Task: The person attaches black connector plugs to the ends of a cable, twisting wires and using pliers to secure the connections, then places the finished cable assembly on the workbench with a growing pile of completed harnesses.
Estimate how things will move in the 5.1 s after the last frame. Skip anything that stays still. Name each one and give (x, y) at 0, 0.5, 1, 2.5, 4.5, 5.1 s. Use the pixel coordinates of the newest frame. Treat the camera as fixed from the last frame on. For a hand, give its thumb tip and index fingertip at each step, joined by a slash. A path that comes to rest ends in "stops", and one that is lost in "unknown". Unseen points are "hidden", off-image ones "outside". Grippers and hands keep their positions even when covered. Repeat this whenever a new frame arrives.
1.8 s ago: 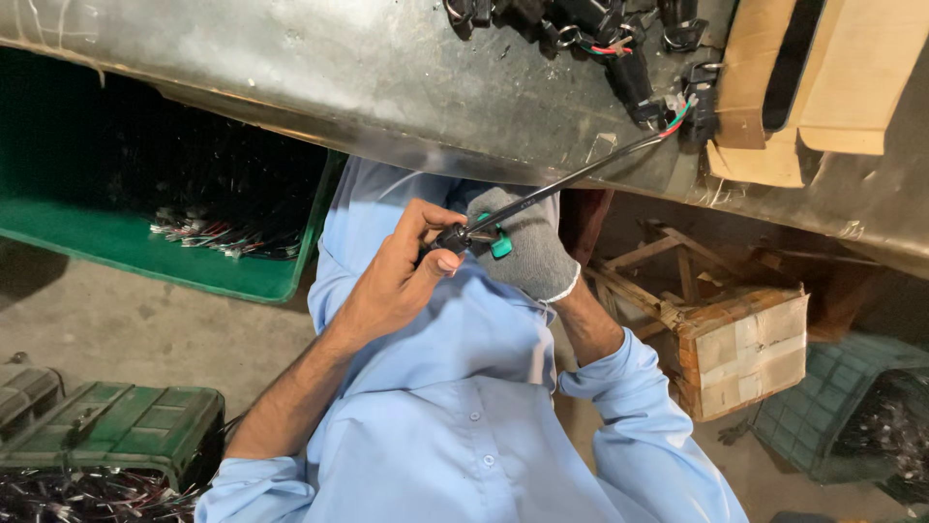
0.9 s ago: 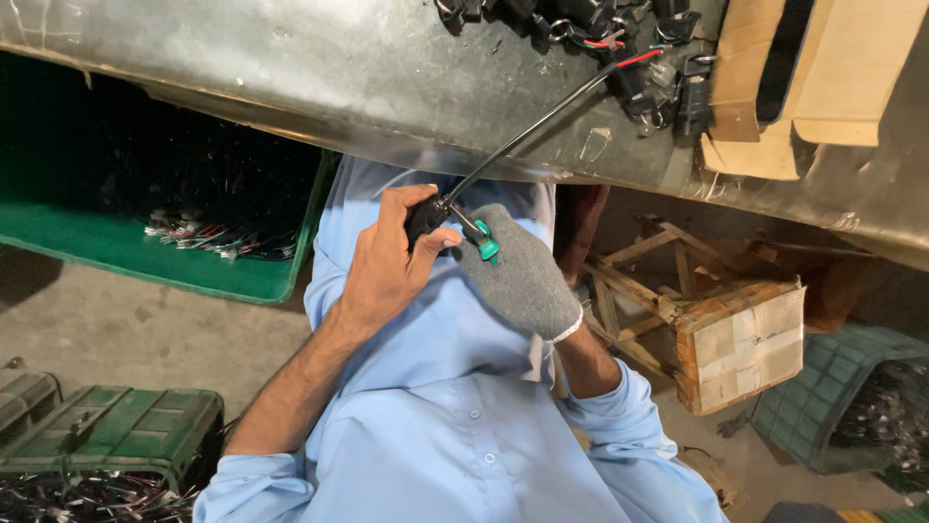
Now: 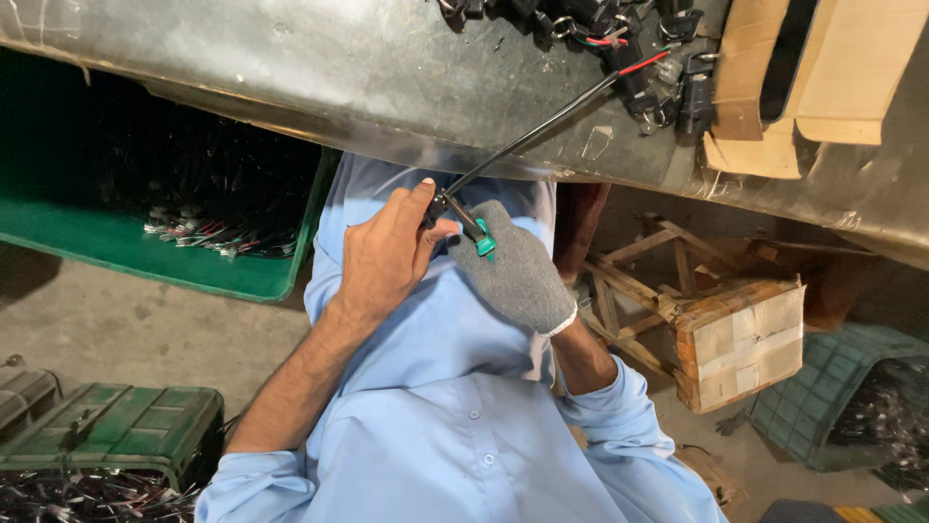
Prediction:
green-handled needle-nose pliers: (479, 235) (471, 237) (471, 236) (460, 238) (525, 133) (525, 133)
black cable harness with key switch: (514, 144) (510, 148) (511, 146) (495, 144) hidden hidden
left hand: (456, 228)/(429, 181) (446, 225)/(423, 180) (444, 224)/(419, 182) (429, 225)/(403, 191) outside (468, 229)/(494, 208)
right hand: (457, 247)/(477, 226) (446, 246)/(468, 226) (446, 247)/(463, 220) (437, 251)/(455, 226) (564, 95)/(616, 31) (489, 228)/(531, 158)

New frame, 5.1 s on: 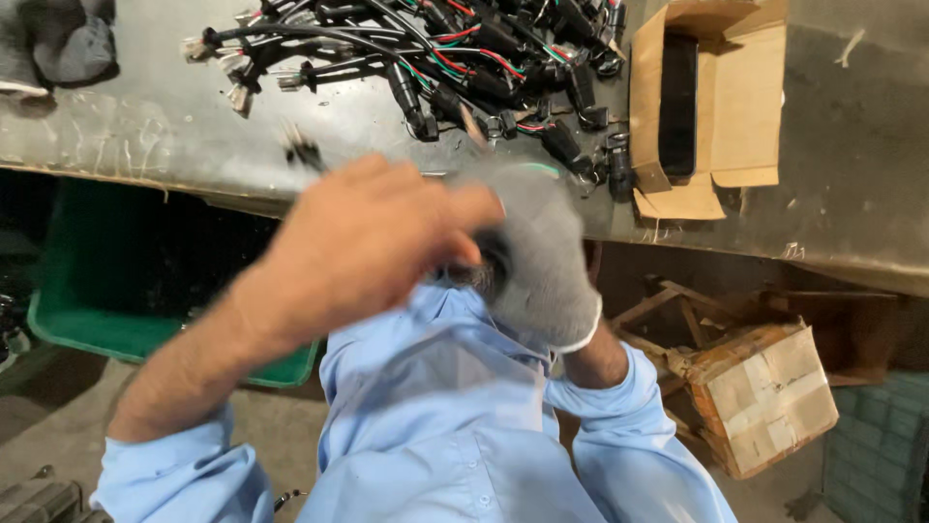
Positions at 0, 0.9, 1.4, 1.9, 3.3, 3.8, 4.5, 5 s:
green-handled needle-nose pliers: (534, 170) (534, 170) (534, 170) (534, 170) (534, 170) (504, 251) (460, 275) (472, 284)
black cable harness with key switch: (472, 259) (456, 270) (499, 211) (531, 242) (513, 224) (501, 225) (509, 230) (508, 235)
left hand: (442, 253)/(459, 232) (440, 272)/(416, 256) (438, 284)/(426, 228) (450, 289)/(443, 274) (452, 283)/(453, 262) (445, 293)/(428, 248) (445, 310)/(435, 283) (444, 308)/(442, 288)
right hand: (460, 252)/(483, 192) (451, 296)/(455, 248) (479, 258)/(465, 255) (465, 282)/(462, 257) (460, 271)/(466, 258) (509, 250)/(514, 228) (456, 286)/(450, 258) (471, 295)/(466, 275)

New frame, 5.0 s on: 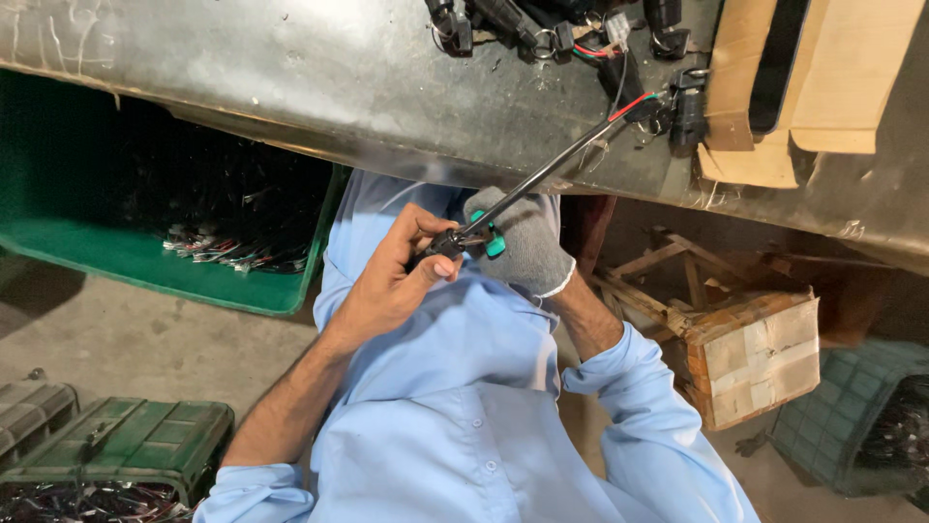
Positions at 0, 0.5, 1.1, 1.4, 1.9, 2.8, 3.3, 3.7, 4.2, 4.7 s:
green-handled needle-nose pliers: (486, 235) (486, 232) (488, 237) (481, 234) (485, 237) (480, 248) (477, 251) (475, 250) stops
black cable harness with key switch: (531, 180) (527, 172) (519, 170) (525, 177) (519, 168) (509, 154) stops
left hand: (452, 261)/(450, 236) (452, 256)/(443, 225) (435, 252)/(448, 235) (455, 257)/(443, 223) (432, 251)/(445, 234) (448, 243)/(419, 209) (451, 247)/(419, 212) (450, 245)/(420, 210) (432, 242)/(420, 201) (438, 233)/(416, 196)
right hand: (479, 243)/(475, 220) (476, 240)/(472, 218) (473, 244)/(474, 226) (474, 247)/(468, 221) (475, 245)/(470, 222) (463, 258)/(480, 240) (460, 262)/(473, 238) (458, 262)/(471, 235) (451, 259)/(471, 237) (446, 252)/(468, 238)

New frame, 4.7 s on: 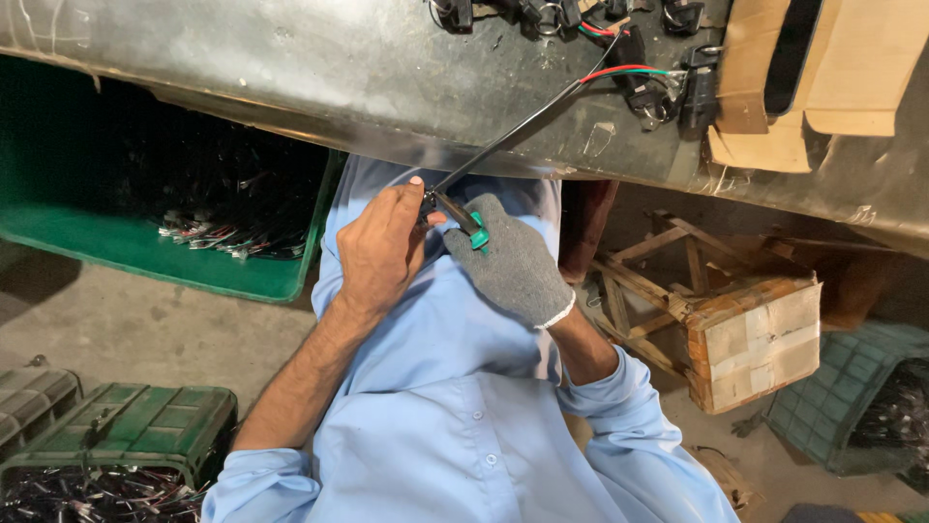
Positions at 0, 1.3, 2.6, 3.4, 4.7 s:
green-handled needle-nose pliers: (475, 231) (474, 222) (482, 219) (485, 224) (531, 97)
left hand: (441, 218)/(418, 179) (451, 215)/(419, 170) (455, 222)/(428, 179) (464, 214)/(437, 169) unknown
right hand: (449, 237)/(472, 223) (450, 231)/(469, 215) (458, 231)/(470, 204) (462, 233)/(473, 207) (503, 110)/(573, 31)

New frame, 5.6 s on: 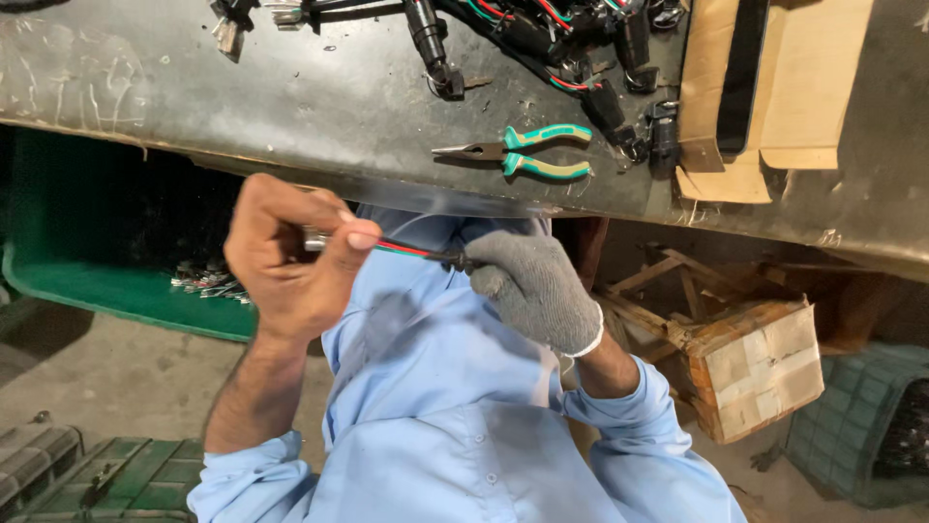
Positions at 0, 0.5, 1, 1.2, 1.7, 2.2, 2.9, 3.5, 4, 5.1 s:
green-handled needle-nose pliers: (514, 151) (514, 151) (514, 151) (514, 151) (514, 151) (514, 151) (514, 151) (513, 152) (479, 257) (492, 256)
black cable harness with key switch: (453, 260) (487, 227) (537, 212) (539, 276) (555, 289) (558, 283) (546, 222) (512, 144) (513, 205) (511, 175)
left hand: (382, 227)/(341, 227) (329, 248)/(314, 152) (457, 281)/(444, 244) (436, 250)/(433, 225) (461, 274)/(452, 244) (462, 269)/(467, 244) (463, 271)/(475, 245) (414, 235)/(419, 207) (452, 265)/(440, 236) (434, 254)/(447, 241)
right hand: (472, 272)/(468, 250) (466, 266)/(471, 237) (505, 228)/(499, 223) (485, 265)/(482, 245) (464, 274)/(474, 240) (466, 279)/(482, 253) (476, 255)/(484, 240) (493, 199)/(536, 155) (464, 262)/(468, 248) (472, 267)/(476, 247)

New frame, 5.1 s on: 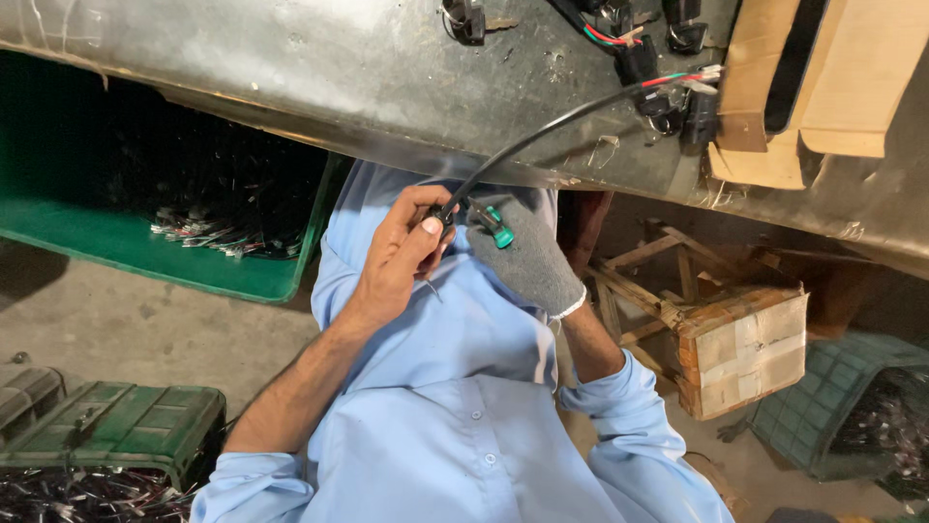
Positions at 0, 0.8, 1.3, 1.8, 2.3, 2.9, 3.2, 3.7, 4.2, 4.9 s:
green-handled needle-nose pliers: (496, 227) (484, 236) (485, 237) (482, 234) (477, 229) (491, 227) (497, 233) (496, 229) (482, 230) (505, 215)
black cable harness with key switch: (525, 139) (519, 125) (520, 124) (516, 127) (515, 127) (558, 147) (561, 144) (544, 146) (524, 136) (216, 218)
left hand: (435, 222)/(449, 208) (455, 230)/(427, 190) (454, 230)/(422, 191) (444, 220)/(423, 185) (435, 209)/(419, 176) (446, 247)/(439, 215) (452, 256)/(447, 224) (454, 242)/(433, 201) (453, 219)/(430, 176) (323, 186)/(279, 172)
right hand: (474, 237)/(479, 216) (463, 245)/(480, 218) (465, 248)/(481, 221) (458, 243)/(478, 217) (456, 234)/(472, 204) (479, 239)/(483, 205) (480, 244)/(483, 216) (472, 241)/(480, 208) (459, 245)/(475, 215) (469, 228)/(485, 187)

